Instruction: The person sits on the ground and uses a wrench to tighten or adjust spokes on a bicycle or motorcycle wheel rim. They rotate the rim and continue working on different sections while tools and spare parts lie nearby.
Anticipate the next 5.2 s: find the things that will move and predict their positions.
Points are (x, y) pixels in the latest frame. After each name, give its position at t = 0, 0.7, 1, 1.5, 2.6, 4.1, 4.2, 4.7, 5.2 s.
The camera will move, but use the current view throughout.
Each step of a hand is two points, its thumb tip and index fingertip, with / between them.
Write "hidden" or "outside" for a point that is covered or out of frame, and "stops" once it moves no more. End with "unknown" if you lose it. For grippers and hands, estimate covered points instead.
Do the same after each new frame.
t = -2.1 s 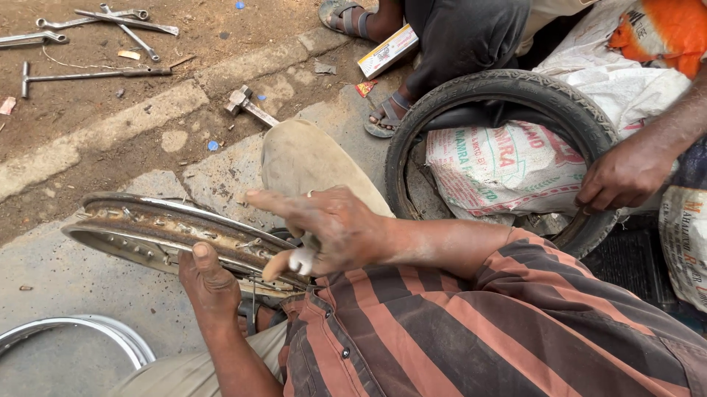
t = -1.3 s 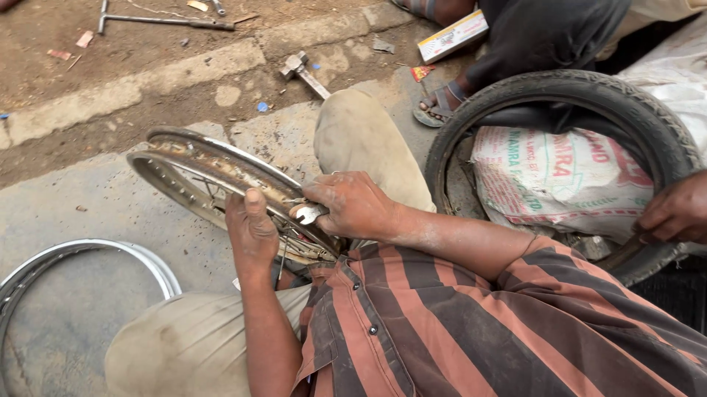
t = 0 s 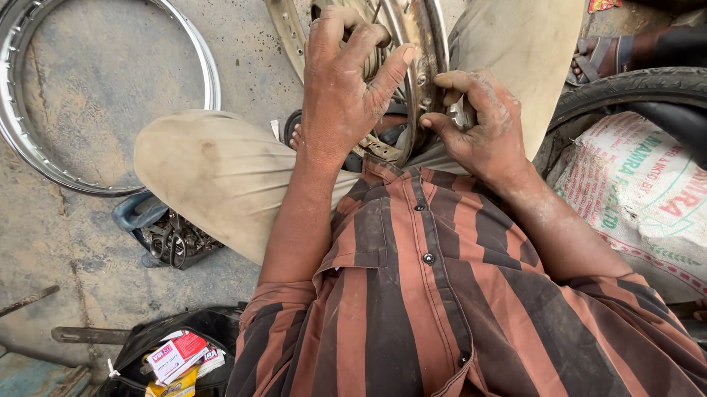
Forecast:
rusty wheel rim: (381, 55) (359, 43) (364, 35) (349, 34) (321, 22) (306, 52) stops
open-ended spoke wrench: (461, 110) (406, 54) outside hidden hidden (445, 15) (448, 14) outside (444, 14)
wheel hub with spokes: (359, 39) (322, 13) (326, 13) (314, 18) (293, 34) (289, 62) stops
left hand: (408, 59)/(383, 47) (355, 17)/(389, 45) (364, 34)/(384, 31) (364, 19)/(375, 37) (327, 58)/(341, 24) (323, 37)/(348, 64) stops
right hand: (426, 119)/(441, 84) (395, 63)/(398, 47) outside unknown

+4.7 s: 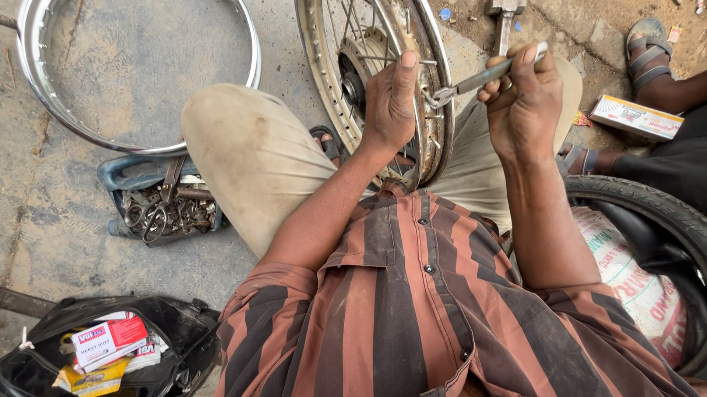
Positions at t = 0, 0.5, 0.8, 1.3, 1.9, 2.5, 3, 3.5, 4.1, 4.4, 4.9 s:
rusty wheel rim: (376, 75) (378, 76) (377, 69) (386, 64) (391, 66) (392, 67) (394, 65) (389, 66) (391, 71) (394, 76) (395, 79)
open-ended spoke wrench: (488, 74) (521, 85) (438, 113) (444, 133) (443, 152) (441, 152) (459, 139) (458, 150) (461, 139) (464, 139) (458, 154)
wheel hub with spokes: (359, 79) (358, 82) (360, 81) (369, 78) (373, 84) (374, 85) (378, 82) (377, 81) (379, 78) stops
left hand: (404, 67)/(403, 98) (402, 72)/(400, 101) (403, 68)/(402, 100) (401, 71)/(400, 106) (403, 74)/(403, 108) (405, 75)/(404, 110) (410, 70)/(406, 104) (414, 77)/(410, 106) (421, 71)/(419, 103) (422, 75)/(419, 106) (417, 81)/(414, 109)
right hand: (535, 44)/(516, 51) (471, 106)/(485, 99) (430, 112)/(446, 119) (437, 127)/(448, 111) (436, 135)/(447, 118) (434, 141)/(455, 115) (442, 138)/(457, 109) (458, 132)/(454, 112) (455, 125)/(460, 105) (448, 129)/(460, 109) (454, 134)/(459, 116)

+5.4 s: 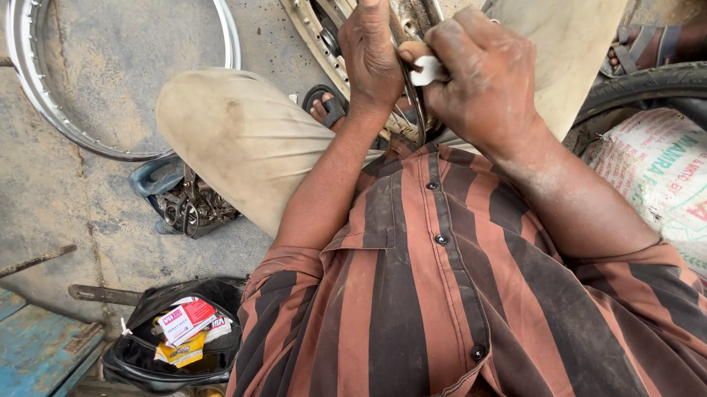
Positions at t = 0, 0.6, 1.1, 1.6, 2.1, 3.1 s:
rusty wheel rim: (381, 44) (369, 59) (360, 49) outside outside outside
open-ended spoke wrench: (434, 68) (423, 81) (597, 19) outside outside outside
wheel hub with spokes: (334, 28) (322, 39) (314, 38) outside outside outside
left hand: (365, 14)/(388, 34) (362, 22)/(387, 37) (359, 6)/(387, 18) outside/(367, 1) outside outside
right hand: (412, 53)/(429, 38) (396, 68)/(412, 44) outside (538, 16)/(540, 19) outside outside

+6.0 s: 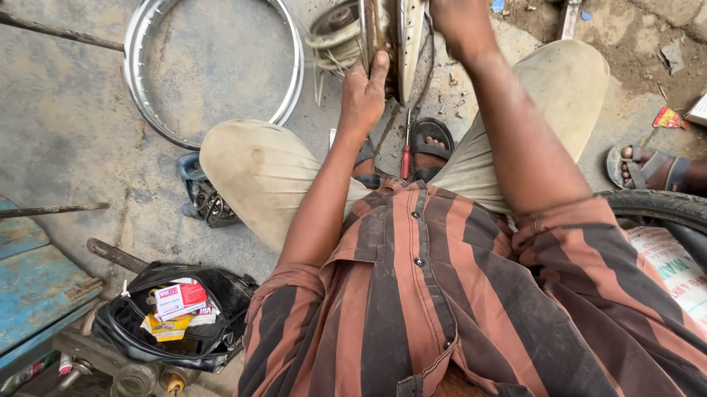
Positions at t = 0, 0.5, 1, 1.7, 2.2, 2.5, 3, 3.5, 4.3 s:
rusty wheel rim: (392, 39) (373, 6) outside (389, 43) (393, 77) (394, 78) (396, 82) (397, 89) (397, 90)
open-ended spoke wrench: hidden hidden (439, 47) (424, 84) (506, 122) (471, 77) (439, 100) (467, 97) (469, 77)
wheel hub with spokes: (337, 39) (347, 48) (358, 59) (344, 72) hidden hidden hidden hidden hidden
left hand: (383, 50)/(384, 55) outside (342, 25)/(338, 20) (399, 33)/(405, 36) (392, 64)/(402, 47) (389, 59)/(406, 55) (399, 62)/(415, 56) stops

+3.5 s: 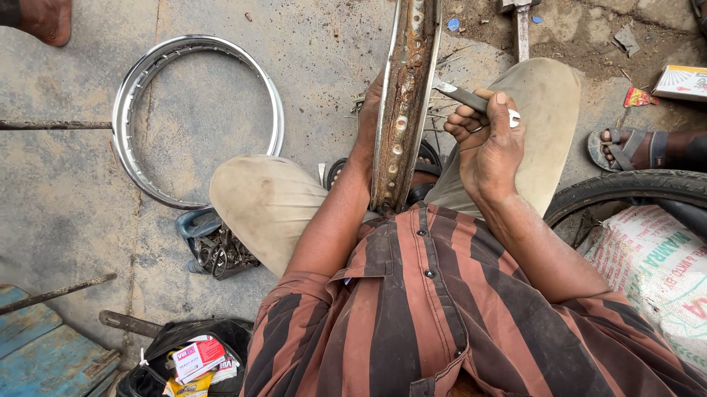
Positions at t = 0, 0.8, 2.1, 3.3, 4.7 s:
rusty wheel rim: (404, 105) (405, 106) (423, 101) (412, 109) (404, 92)
open-ended spoke wrench: (475, 101) (475, 82) (372, 92) hidden (350, 54)
left hand: (405, 81)/(418, 68) (408, 82)/(420, 69) (370, 106)/(357, 104) (420, 84)/(432, 65) (399, 80)/(391, 51)
right hand: (503, 97)/(479, 96) (496, 74)/(475, 79) (354, 71)/(364, 99) (405, 162)/(396, 140) outside/(407, 3)

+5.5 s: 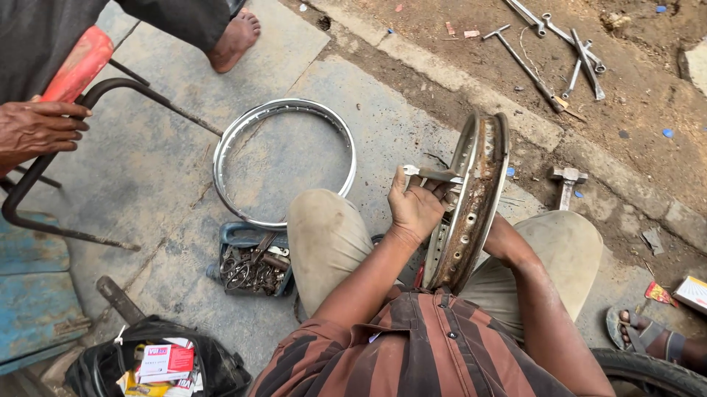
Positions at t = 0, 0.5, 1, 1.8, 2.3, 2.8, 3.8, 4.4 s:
rusty wheel rim: (470, 201) (490, 213) (494, 211) (483, 208) (492, 206) (504, 214) (494, 190) (491, 183)
open-ended spoke wrench: (433, 174) (457, 206) (463, 190) (472, 164) (462, 179) (471, 196) hidden (456, 166)
left hand: (399, 167)/(429, 170) (431, 210)/(438, 207) (497, 184)/(505, 179) (486, 189)/(496, 186) (498, 195)/(500, 188) (480, 192)/(510, 192) (493, 194)/(507, 178) (492, 192)/(501, 186)
right hand: (462, 225)/(464, 216) (465, 218)/(449, 198) (475, 230)/(466, 223) (468, 143)/(466, 156) (514, 204)/(509, 199) (491, 236)/(469, 227) (514, 219)/(506, 218) (446, 153)/(442, 166)

